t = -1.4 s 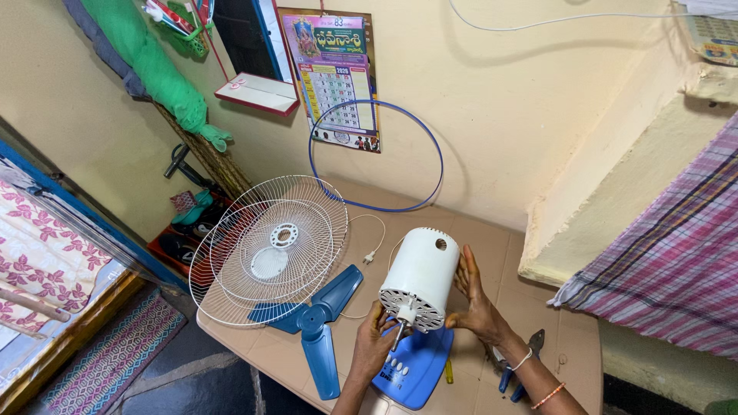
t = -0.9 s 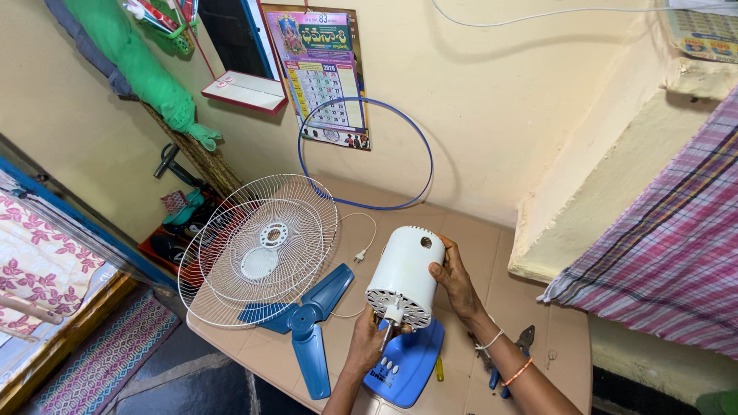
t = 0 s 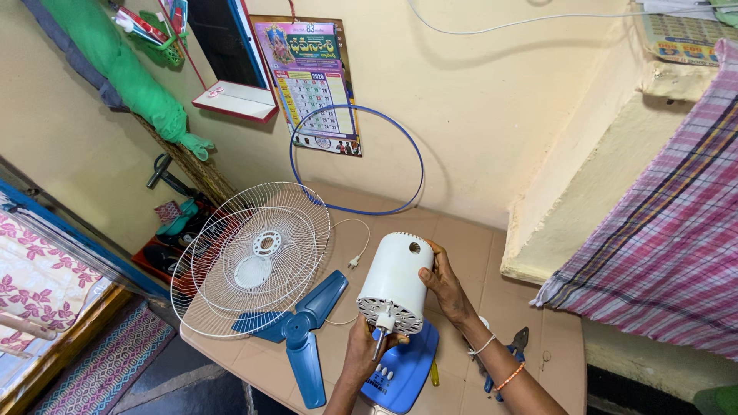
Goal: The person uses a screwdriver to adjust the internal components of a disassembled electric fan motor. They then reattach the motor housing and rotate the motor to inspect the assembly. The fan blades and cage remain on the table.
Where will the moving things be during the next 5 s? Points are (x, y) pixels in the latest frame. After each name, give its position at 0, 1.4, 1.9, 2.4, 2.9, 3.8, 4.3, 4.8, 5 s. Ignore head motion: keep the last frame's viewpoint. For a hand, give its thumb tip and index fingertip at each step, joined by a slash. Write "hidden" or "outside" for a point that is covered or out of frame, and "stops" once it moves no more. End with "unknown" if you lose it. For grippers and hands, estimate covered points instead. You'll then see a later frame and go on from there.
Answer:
left hand: (394, 331)/(384, 315) (380, 319)/(377, 305) (396, 329)/(381, 303) (393, 327)/(379, 299) (392, 329)/(377, 304) (336, 296)/(348, 285) (344, 284)/(364, 277) (348, 283)/(369, 279) (350, 290)/(360, 273)
right hand: (421, 271)/(420, 242) (401, 337)/(425, 245) (407, 334)/(426, 247) (411, 339)/(426, 247) (404, 340)/(426, 252) (425, 255)/(423, 238) (423, 248)/(416, 236) (424, 248)/(414, 248) (424, 266)/(431, 233)

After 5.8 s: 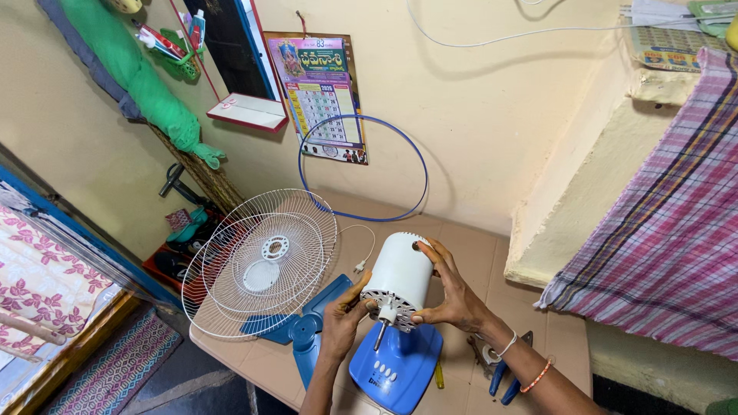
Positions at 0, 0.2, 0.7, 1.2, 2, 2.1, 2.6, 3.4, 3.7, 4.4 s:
left hand: (374, 303)/(368, 276) (374, 302)/(367, 275) (372, 317)/(374, 240) (375, 324)/(377, 243) (367, 307)/(368, 259) (368, 307)/(369, 266) (400, 318)/(394, 282) (411, 324)/(385, 277) (427, 317)/(371, 272) (421, 318)/(373, 272)
right hand: (414, 326)/(421, 244) (412, 336)/(420, 245) (415, 326)/(416, 250) (413, 323)/(414, 267) (413, 323)/(420, 290) (416, 323)/(420, 302) (406, 326)/(415, 311) (423, 319)/(418, 293) (431, 300)/(405, 271) (432, 295)/(405, 270)

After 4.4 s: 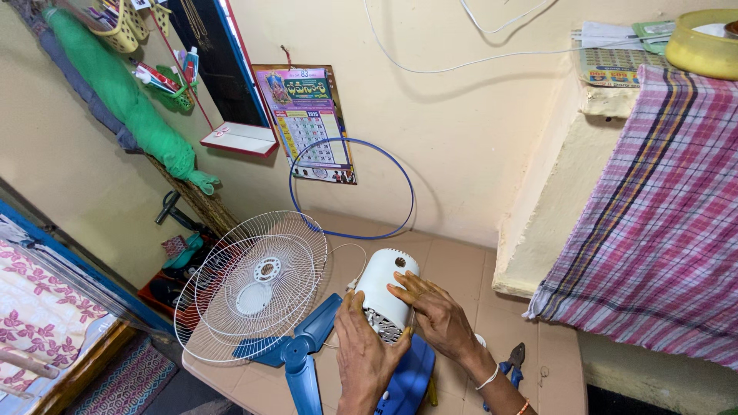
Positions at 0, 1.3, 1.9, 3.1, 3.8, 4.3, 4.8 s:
table fan body with white motor housing and blue base: (387, 307) (389, 313) (388, 311) (390, 312) (396, 316) (402, 320) (403, 321)
left hand: (408, 333)/(358, 289) (416, 345)/(358, 284) (385, 332)/(356, 291) (365, 337)/(398, 259) (366, 339)/(410, 263) (371, 342)/(413, 265) (374, 338)/(412, 263)
right hand: (419, 310)/(390, 286) (409, 286)/(412, 259) (407, 284)/(415, 250) (400, 341)/(401, 256) (408, 351)/(412, 262) (396, 343)/(408, 263) (394, 338)/(402, 262)

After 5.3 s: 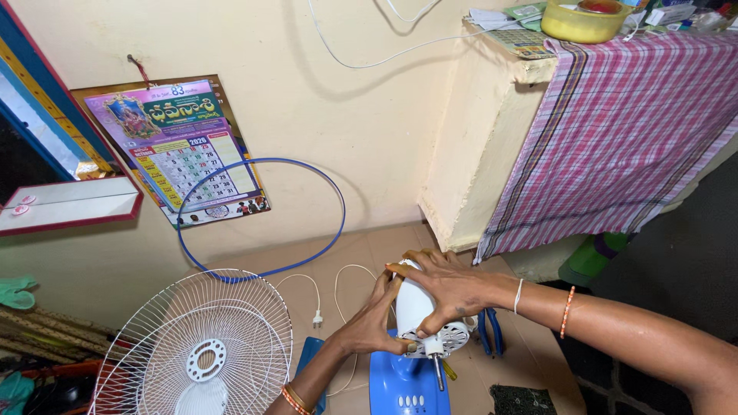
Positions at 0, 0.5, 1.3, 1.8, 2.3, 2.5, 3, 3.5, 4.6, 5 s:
table fan body with white motor housing and blue base: (424, 320) (422, 318) (427, 322) (430, 312) (429, 315) (431, 315) (429, 315) (431, 318) (409, 326) (402, 321)
left hand: (409, 350)/(398, 265) (419, 347)/(399, 285) (428, 340)/(402, 291) (419, 338)/(401, 326) (414, 342)/(400, 333) (412, 339)/(402, 330) (412, 340)/(400, 329) (413, 340)/(399, 329) outside/(363, 392) outside/(366, 394)
right hand: (428, 338)/(391, 265) (428, 344)/(393, 262) (421, 338)/(403, 264) (407, 270)/(411, 262) (402, 267)/(405, 268) (409, 264)/(401, 268) (403, 269)/(396, 273) (406, 266)/(400, 269) (408, 399)/(431, 359) (412, 396)/(424, 349)

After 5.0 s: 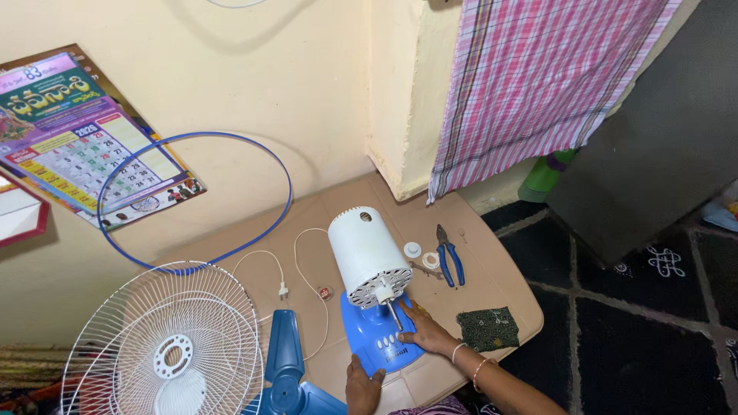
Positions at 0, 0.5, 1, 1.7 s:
table fan body with white motor housing and blue base: (370, 274) (368, 274) (370, 272) (391, 272)
left hand: (386, 365)/(350, 347) (348, 323)/(332, 299) (352, 305)/(346, 293) (354, 409)/(343, 397)
right hand: (390, 340)/(396, 295) (414, 279)/(412, 259) (411, 275)/(409, 264) (427, 287)/(425, 279)

